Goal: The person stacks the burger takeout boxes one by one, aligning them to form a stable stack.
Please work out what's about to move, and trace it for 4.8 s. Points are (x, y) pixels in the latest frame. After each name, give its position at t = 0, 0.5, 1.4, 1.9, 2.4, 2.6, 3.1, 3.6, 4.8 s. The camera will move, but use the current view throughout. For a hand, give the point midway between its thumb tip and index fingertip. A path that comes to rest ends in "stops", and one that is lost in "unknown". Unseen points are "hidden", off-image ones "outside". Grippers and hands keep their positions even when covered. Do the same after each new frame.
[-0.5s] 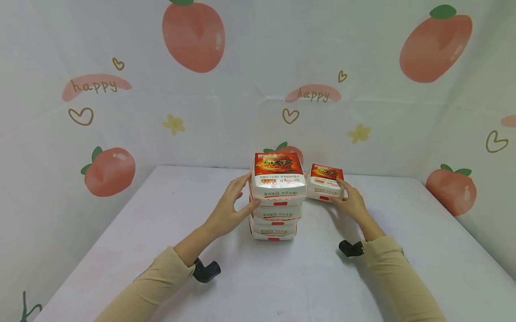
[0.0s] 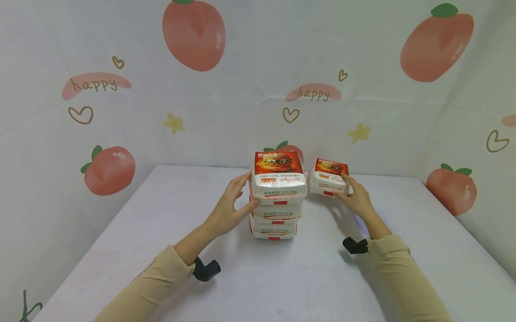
red and white burger takeout box: (329, 177) (332, 172) (340, 164) (343, 161) (346, 154) (346, 153) (344, 151) (345, 147) (338, 137)
right hand: (338, 184) (342, 180) (350, 172) (354, 168) (358, 162) (357, 161) (356, 159) (357, 156) (352, 146)

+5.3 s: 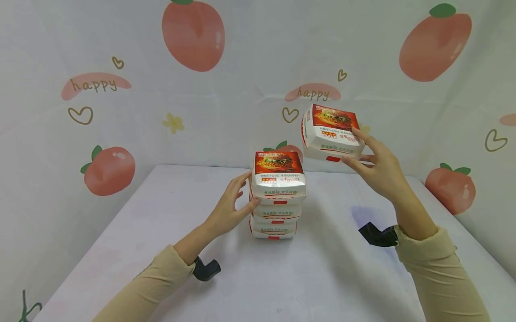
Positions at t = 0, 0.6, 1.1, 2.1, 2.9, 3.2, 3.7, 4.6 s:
red and white burger takeout box: (332, 132) (318, 132) (304, 135) (285, 143) (280, 147) stops
right hand: (346, 143) (333, 142) (320, 144) (301, 151) (295, 155) stops

